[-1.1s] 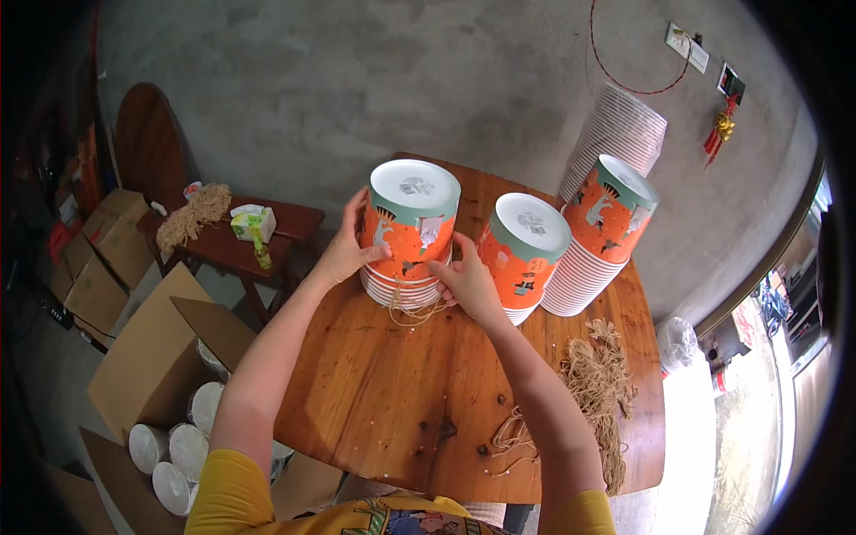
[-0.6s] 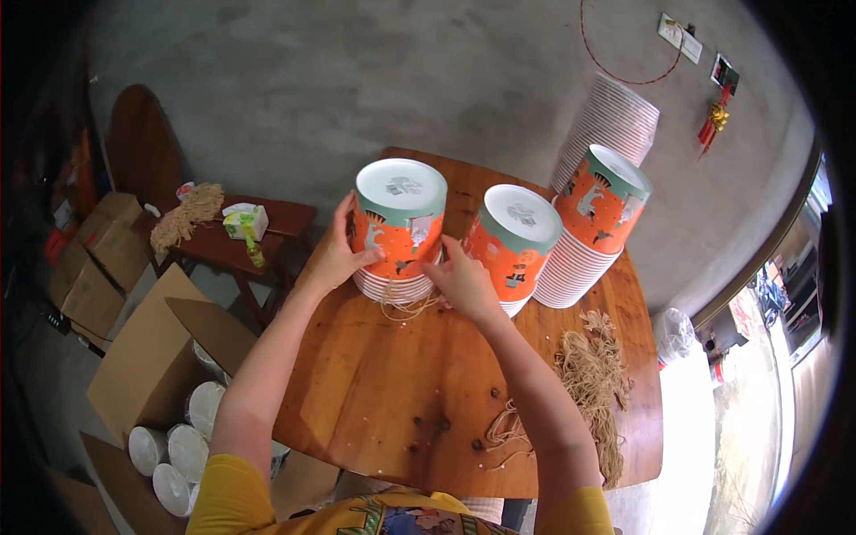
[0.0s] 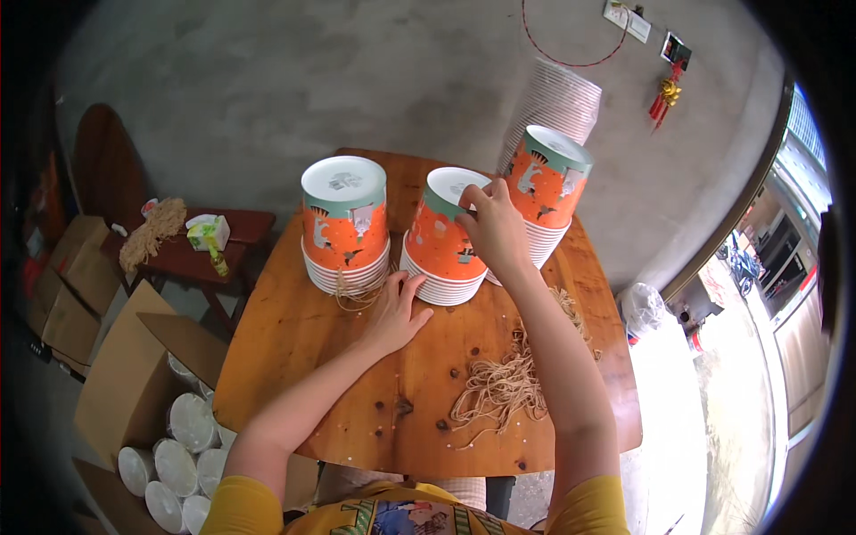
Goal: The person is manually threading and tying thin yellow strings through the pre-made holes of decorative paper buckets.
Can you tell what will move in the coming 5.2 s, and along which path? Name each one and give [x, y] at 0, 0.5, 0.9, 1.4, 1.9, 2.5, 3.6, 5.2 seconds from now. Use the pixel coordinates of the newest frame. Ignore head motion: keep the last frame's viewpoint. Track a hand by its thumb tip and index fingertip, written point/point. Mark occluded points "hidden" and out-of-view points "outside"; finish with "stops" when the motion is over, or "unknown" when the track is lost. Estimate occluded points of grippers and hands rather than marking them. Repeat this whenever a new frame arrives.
orange patterned paper bucket: [447, 225] [487, 176] [485, 289] [436, 340] [423, 339] [414, 331] [438, 340] [440, 343]
left hand: [428, 311]/[422, 276] [429, 275]/[421, 256] [442, 301]/[452, 282] [400, 354]/[415, 331] [394, 341]/[425, 317] [422, 372]/[422, 366] [447, 394]/[458, 379] [438, 442]/[438, 434]
right hand: [466, 218]/[472, 204] [530, 207]/[540, 197] [529, 371]/[532, 360] [510, 392]/[513, 379] [459, 388]/[475, 351] [454, 383]/[471, 351] [531, 414]/[536, 409] [444, 447]/[449, 431]

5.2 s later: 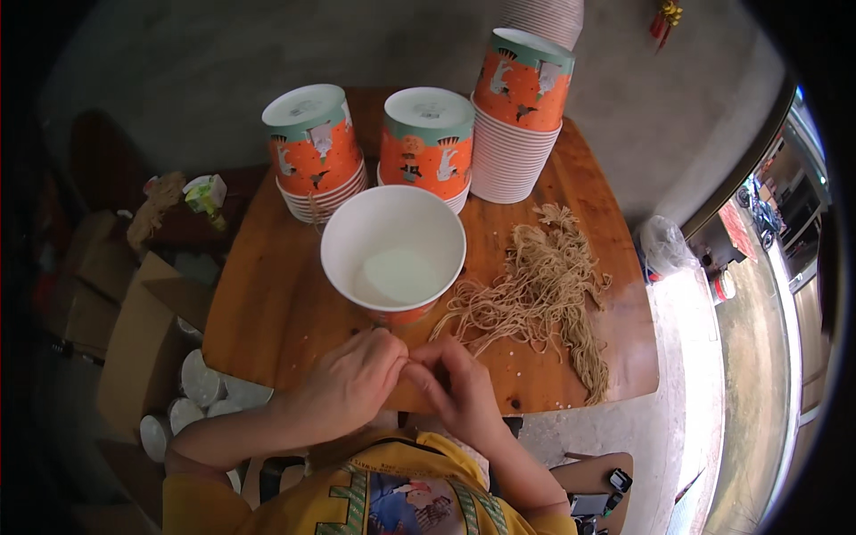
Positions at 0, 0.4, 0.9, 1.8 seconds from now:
orange patterned paper bucket: [393, 253] [393, 253] [392, 249] [375, 248]
thin yellow string: [409, 358] [408, 355] [421, 317] [431, 322]
left hand: [400, 369]/[397, 359] [392, 357]/[386, 349] [387, 313]/[390, 296] [402, 295]/[413, 283]
right hand: [408, 376]/[414, 357] [409, 364]/[411, 357] [419, 321]/[435, 317] [417, 302]/[429, 298]

